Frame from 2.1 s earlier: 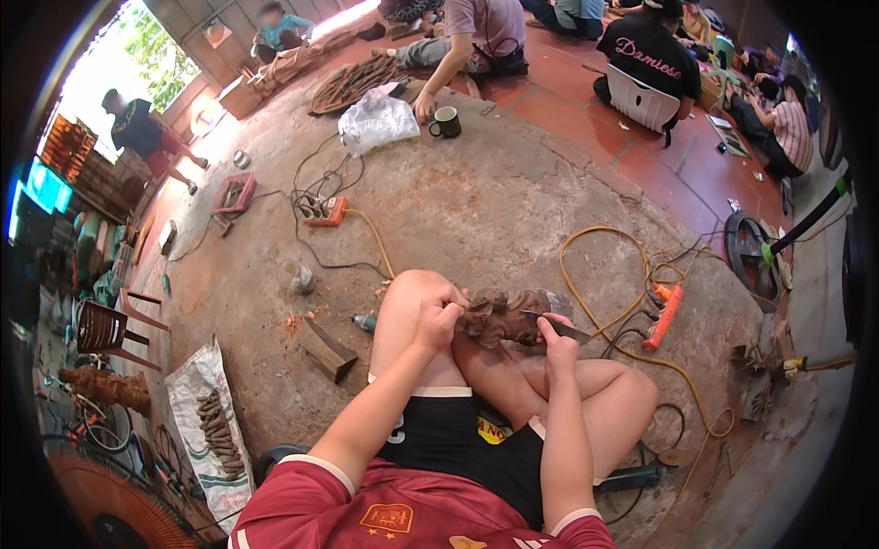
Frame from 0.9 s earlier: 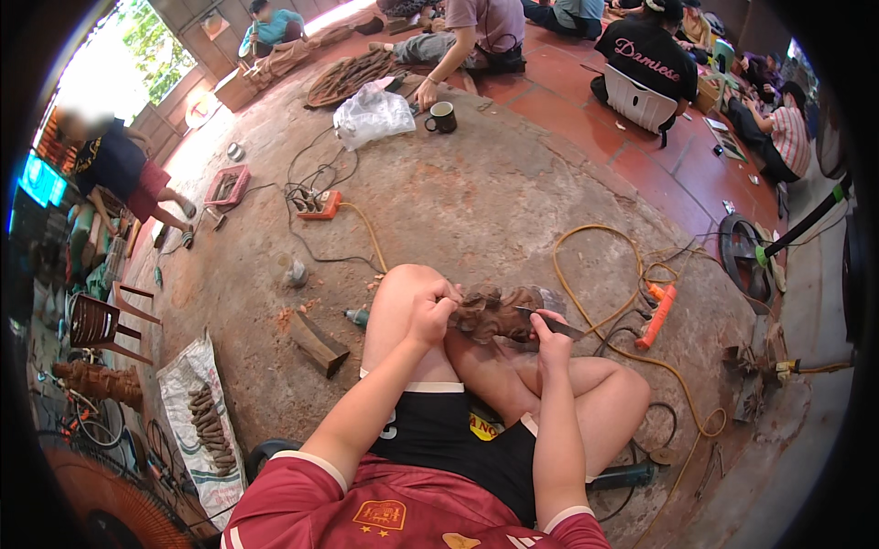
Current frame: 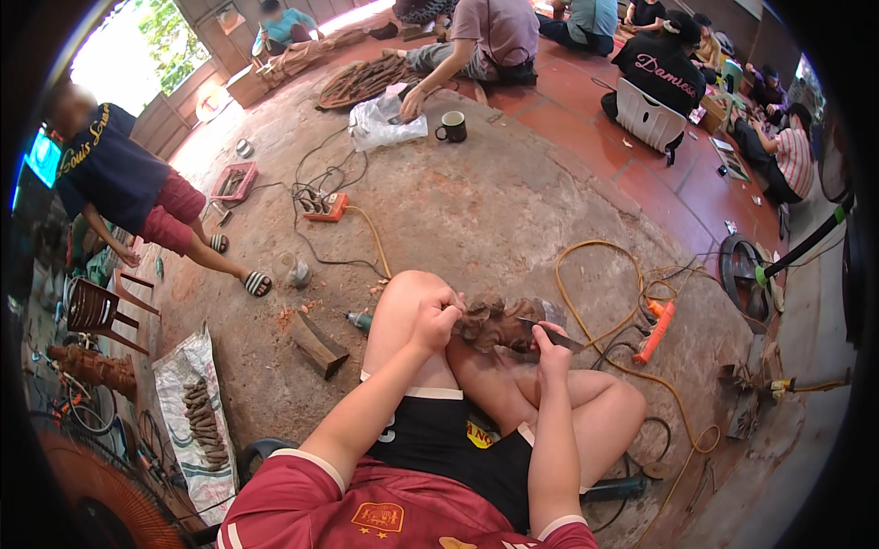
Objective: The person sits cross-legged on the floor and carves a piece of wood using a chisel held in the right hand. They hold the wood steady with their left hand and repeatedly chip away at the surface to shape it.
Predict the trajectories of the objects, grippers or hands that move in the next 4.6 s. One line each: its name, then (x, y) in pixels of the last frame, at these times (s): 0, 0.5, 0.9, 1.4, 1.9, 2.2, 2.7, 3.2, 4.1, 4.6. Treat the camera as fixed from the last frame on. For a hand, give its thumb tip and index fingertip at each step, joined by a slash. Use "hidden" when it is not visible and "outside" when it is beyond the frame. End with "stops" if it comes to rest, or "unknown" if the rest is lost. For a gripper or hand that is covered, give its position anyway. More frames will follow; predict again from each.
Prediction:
carved wooden figure: (503, 325) (503, 326) (507, 324) (501, 325) (512, 337) stops
flat metal chisel: (554, 335) (560, 335) (560, 333) (547, 340) (572, 338) stops
left hand: (457, 311)/(456, 316) (457, 312)/(457, 318) (455, 310)/(451, 316) (443, 310)/(446, 314) (450, 337)/(452, 333) (450, 355)/(450, 349) (446, 353)/(445, 347) (446, 353)/(445, 347) (449, 353)/(450, 347) (471, 346)/(470, 346)
right hand: (536, 327)/(541, 322) (544, 324)/(549, 320) (545, 325)/(549, 321) (533, 329)/(534, 327) (554, 332)/(555, 330) (554, 340)/(557, 338) (555, 335)/(557, 332) stops

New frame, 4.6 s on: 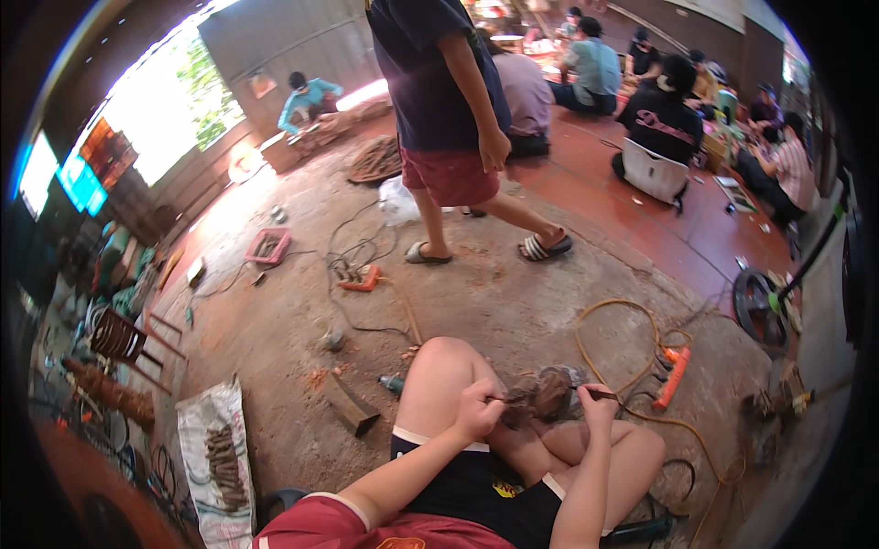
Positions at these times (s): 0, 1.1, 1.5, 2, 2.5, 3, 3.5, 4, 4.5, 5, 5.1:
carved wooden figure: (540, 395) (568, 399) (564, 398) (553, 402) (550, 399) (549, 401) (545, 402) (550, 402) stops
flat metal chisel: (599, 394) (609, 384) (625, 403) (605, 399) (593, 404) (601, 403) (597, 399) (597, 396) (600, 398) stops
left hand: (501, 402)/(500, 402) (553, 403)/(542, 404) (530, 409)/(525, 410) (502, 410)/(497, 412) (492, 404)/(488, 409) (498, 403)/(494, 406) (487, 405)/(487, 408) (494, 407)/(493, 411) (496, 408)/(494, 411) (504, 404)/(501, 408) (510, 402)/(506, 406)
right hand: (582, 388)/(584, 388) (599, 384)/(602, 390) (609, 398)/(614, 394) (592, 399)/(591, 390) (585, 401)/(583, 393) (580, 396)/(580, 391) (575, 397)/(576, 393) (580, 394)/(581, 393) (586, 397)/(586, 396) (587, 393)/(588, 390) (589, 392)/(590, 388)

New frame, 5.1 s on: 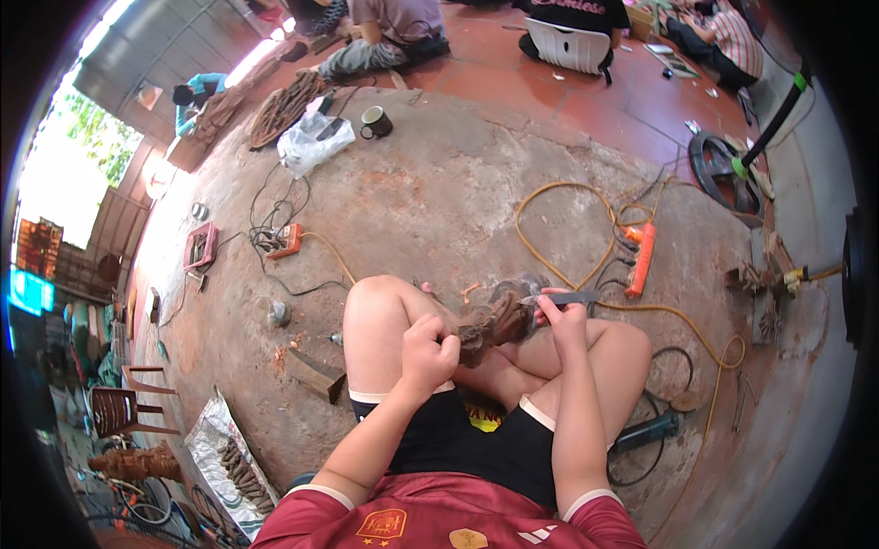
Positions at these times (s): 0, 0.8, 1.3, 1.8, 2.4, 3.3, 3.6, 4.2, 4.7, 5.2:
flat metal chisel: (563, 298) (551, 298) (552, 295) (541, 304) (547, 311) (537, 323) (538, 328) (532, 318) (531, 323) (526, 332)
left hand: (447, 336)/(444, 341) (447, 322)/(443, 328) (441, 334)/(435, 341) (442, 350)/(438, 355) (437, 350)/(434, 354) (436, 346)/(432, 351) (433, 340)/(429, 346) stops
right hand: (540, 297)/(541, 292) (530, 300)/(534, 289) (525, 298)/(526, 290) (515, 303)/(516, 305) (516, 305)/(522, 314) (512, 311)/(517, 316) (512, 319)/(516, 324) (510, 307)/(513, 311) (511, 314)/(514, 322) (502, 324)/(508, 329)

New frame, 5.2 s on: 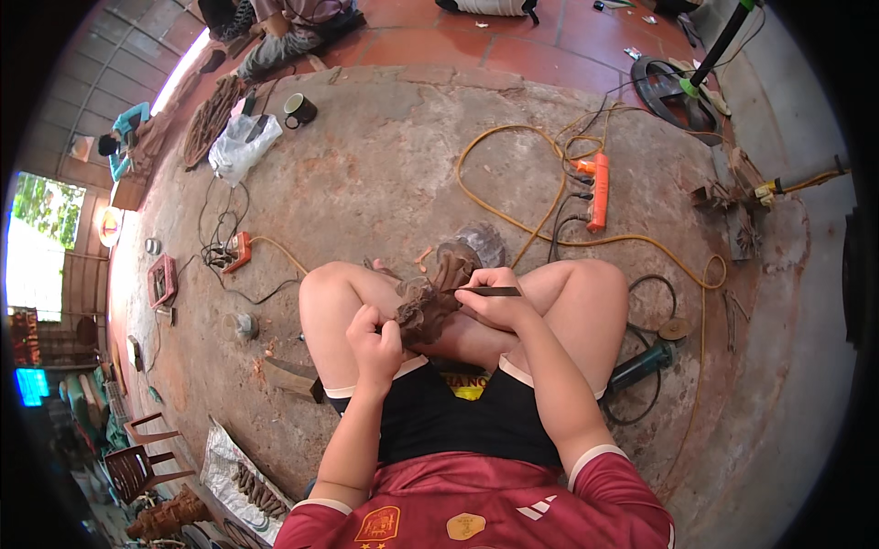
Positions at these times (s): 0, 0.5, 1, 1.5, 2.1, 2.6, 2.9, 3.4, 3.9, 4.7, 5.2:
carved wooden figure: (439, 291) (442, 286) (442, 287) (446, 280) (451, 272) (436, 278) (439, 282) (441, 287) (441, 289) stops
flat metal chisel: (489, 291) (494, 279) (491, 285) (505, 280) (520, 258) (508, 262) (498, 268) (495, 266) (492, 270) (502, 267) (501, 263)
left hand: (387, 322)/(384, 330) (385, 320)/(381, 328) (388, 320)/(384, 329) (404, 308)/(401, 314) (406, 276)/(400, 285) (383, 299)/(382, 310) (383, 307)/(381, 317) (387, 313)/(384, 320) (388, 314)/(385, 321) (396, 314)/(392, 320) (400, 315)/(397, 320)
right hand: (462, 288)/(470, 292) (467, 273)/(472, 277) (470, 277)/(476, 279) (478, 281)/(487, 285) (490, 256)/(492, 254) (474, 266)/(480, 266) (464, 271)/(472, 279) (461, 273)/(467, 273) (459, 276)/(466, 275) (471, 268)/(479, 272) (469, 263)/(478, 269)

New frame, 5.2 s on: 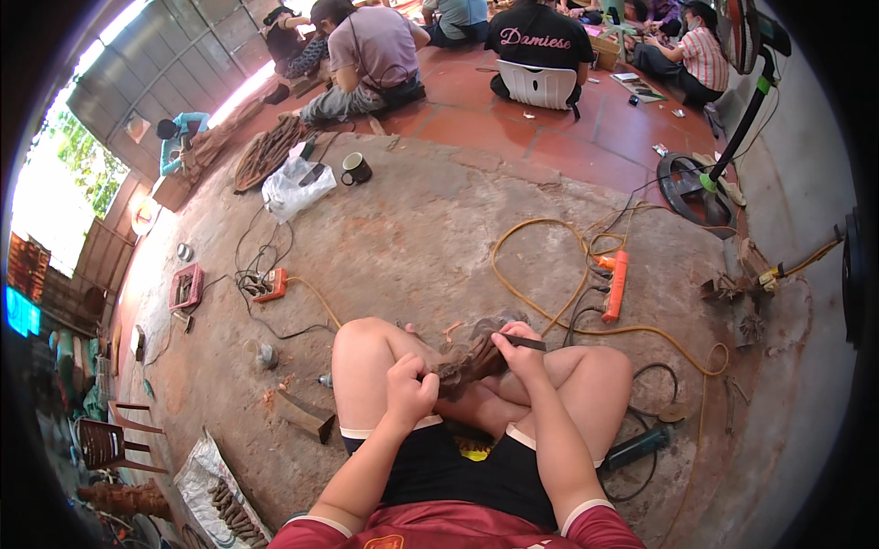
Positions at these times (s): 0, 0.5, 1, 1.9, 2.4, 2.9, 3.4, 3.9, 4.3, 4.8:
carved wooden figure: (471, 360) (466, 354) (460, 344) (472, 355) (472, 358) (465, 359) (459, 370) (479, 325) (481, 343) (480, 379)
flat metal chisel: (521, 342) (529, 339) (521, 351) (533, 352) (526, 337) (522, 322) (545, 349) (599, 368) (602, 358) (567, 355)
left hand: (427, 374)/(423, 378) (413, 362)/(409, 369) (414, 341)/(411, 354) (434, 373)/(428, 376) (452, 384)/(445, 386) (452, 392)/(445, 393) (456, 399)/(442, 388) (475, 295)/(461, 297) (490, 372)/(482, 359) (488, 423)/(479, 418)
right hand: (492, 338)/(500, 344) (502, 334)/(506, 338) (490, 344)/(493, 347) (498, 347)/(502, 349) (497, 350)/(500, 348) (496, 344)/(497, 340) (519, 355)/(521, 349) (575, 364)/(576, 360) (580, 353)/(579, 352) (542, 353)/(541, 353)

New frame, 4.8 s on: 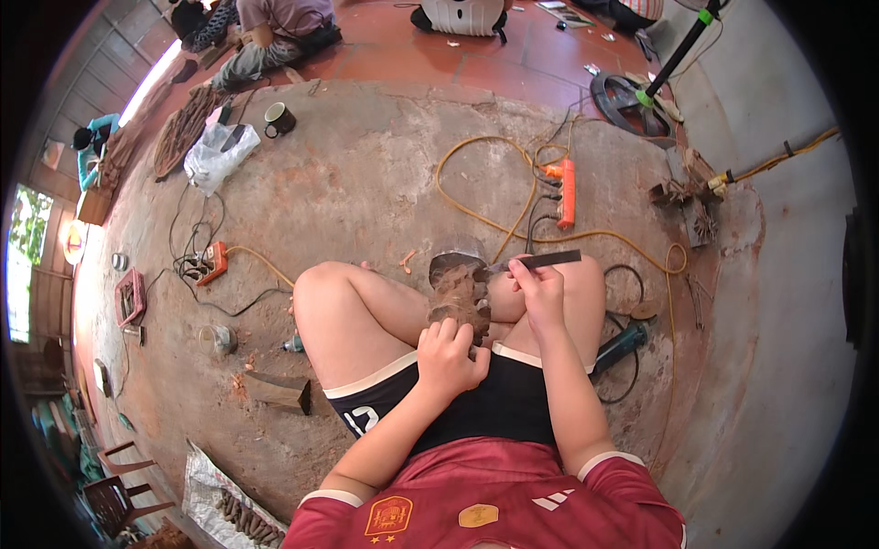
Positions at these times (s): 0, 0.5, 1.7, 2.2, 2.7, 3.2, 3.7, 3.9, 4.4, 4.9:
flat metal chisel: (540, 261) (501, 262) (502, 283) (499, 276) (497, 264) (494, 268) (504, 261) stops
left hand: (476, 344)/(467, 340) (469, 354)/(466, 338) (462, 359)/(461, 345) unknown
right hand: (514, 262)/(512, 262) (478, 270)/(482, 279) (477, 284)/(476, 284) (474, 278)/(476, 281) (475, 272)/(482, 281) (471, 276)/(474, 284) (481, 264)/(485, 274) (485, 267)/(486, 275) (481, 269)/(484, 276) (487, 261)/(488, 270)

